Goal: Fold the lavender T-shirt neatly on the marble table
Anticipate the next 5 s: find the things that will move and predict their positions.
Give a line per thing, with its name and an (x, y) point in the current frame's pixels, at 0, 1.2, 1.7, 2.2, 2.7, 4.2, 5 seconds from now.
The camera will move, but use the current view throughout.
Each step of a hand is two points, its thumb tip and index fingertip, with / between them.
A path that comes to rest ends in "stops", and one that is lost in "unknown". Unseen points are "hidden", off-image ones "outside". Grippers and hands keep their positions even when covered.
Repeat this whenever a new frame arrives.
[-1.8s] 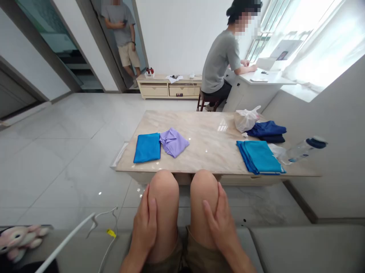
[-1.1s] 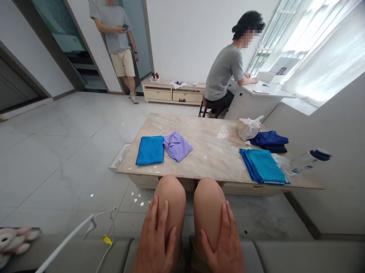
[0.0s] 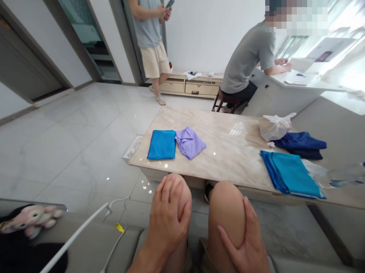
lavender T-shirt: (190, 143) (187, 139) (199, 148) (209, 155) (210, 158) (208, 158) (208, 147)
left hand: (183, 201)/(183, 180) (158, 205)/(158, 184) (195, 150)/(193, 138) (211, 144)/(211, 140) (212, 145)/(210, 146) (217, 137)/(217, 138) (176, 131)/(176, 130)
right hand: (223, 223)/(246, 200) (191, 149)/(191, 147) (206, 144)/(206, 142) (224, 144)/(219, 143) (217, 137)/(219, 144) (213, 138)/(219, 145) unknown

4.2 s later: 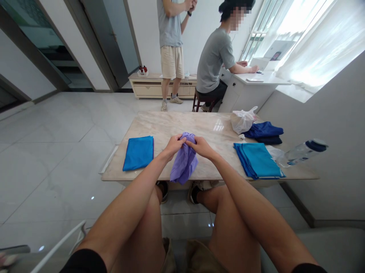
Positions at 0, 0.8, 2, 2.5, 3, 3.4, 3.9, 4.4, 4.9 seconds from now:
lavender T-shirt: (184, 160) (185, 149) (188, 164) (193, 161) (200, 160) (186, 168) (184, 163) (178, 168) (171, 161)
left hand: (189, 138)/(189, 139) (150, 137)/(150, 136) (159, 160)/(156, 158) (182, 170)/(182, 159) (193, 156)/(191, 157) (195, 156)/(193, 151) (197, 149)/(194, 153) (188, 150)/(186, 154) (171, 137)/(173, 128)

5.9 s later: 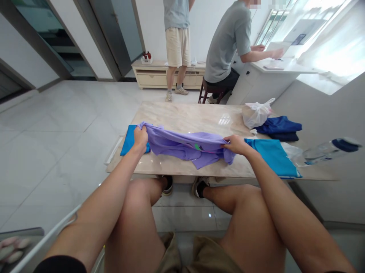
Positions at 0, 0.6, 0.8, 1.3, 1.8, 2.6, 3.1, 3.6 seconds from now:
lavender T-shirt: (187, 145) (199, 143) (205, 143) (206, 148) (204, 143) (194, 148) (188, 147) (189, 138)
left hand: (147, 123)/(147, 127) (185, 126)/(183, 125) (195, 125)/(196, 122) (200, 150)/(194, 138) (187, 136)/(186, 138) (180, 128)/(180, 131) (179, 144)/(172, 144) (158, 132)/(162, 132)
right hand: (222, 145)/(222, 146) (183, 152)/(190, 149) (183, 142)/(182, 137) (207, 120)/(206, 127) (229, 116)/(225, 119) (196, 137)/(197, 141) (200, 129)/(203, 138) (217, 130)/(214, 126)

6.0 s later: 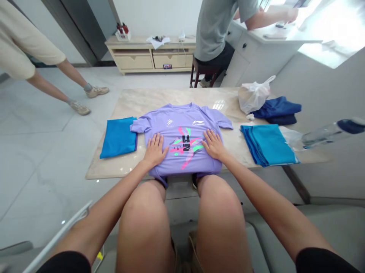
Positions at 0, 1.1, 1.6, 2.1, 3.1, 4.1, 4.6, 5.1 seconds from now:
left hand: (167, 148)/(161, 137) (162, 125)/(157, 116) (142, 184)/(142, 184) (159, 178)/(155, 179) (149, 177)/(147, 181) (163, 155)/(163, 146) (164, 151)/(163, 141) (165, 151)/(164, 141)
right hand: (202, 143)/(203, 133) (212, 122)/(216, 115) (228, 180)/(226, 179) unknown

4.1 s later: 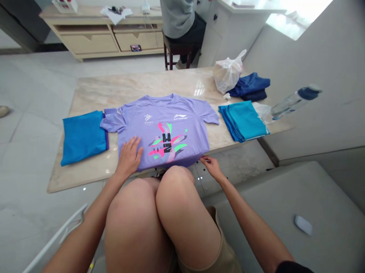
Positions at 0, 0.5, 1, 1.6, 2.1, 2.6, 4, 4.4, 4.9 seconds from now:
left hand: (141, 149)/(140, 139) (142, 144)/(139, 133) (142, 144)/(140, 133) (142, 144)/(140, 133) (142, 144)/(140, 133) (142, 143)/(138, 135) (138, 143)/(134, 133) (127, 144)/(126, 140) (138, 147)/(138, 144)
right hand: (201, 158)/(200, 159) (201, 156)/(201, 154) (202, 162)/(203, 166) (212, 156)/(212, 158) (215, 164)/(217, 168) (191, 132)/(190, 123) (186, 134)/(186, 124) (202, 121)/(199, 112) (194, 136)/(192, 124)

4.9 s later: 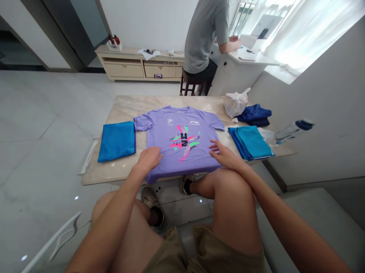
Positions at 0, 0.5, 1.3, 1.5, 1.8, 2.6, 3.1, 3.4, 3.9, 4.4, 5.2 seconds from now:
left hand: (163, 154)/(161, 151) (166, 150)/(166, 149) (170, 161)/(166, 156) (171, 150)/(167, 149) (170, 146)/(162, 137) (166, 147)/(164, 139) (146, 129)/(141, 128) (143, 130)/(142, 133) (139, 128)/(137, 130) (157, 131)/(153, 119) (152, 151)/(152, 151)
right hand: (211, 149)/(209, 139) (206, 152)/(203, 149) (197, 157)/(193, 153) (203, 149)/(199, 146) (202, 138)/(202, 132) (183, 125)/(183, 120) (216, 131)/(216, 126) (209, 129)/(207, 126) (203, 127)/(201, 125) (204, 131)/(202, 130) (156, 126)/(161, 127)

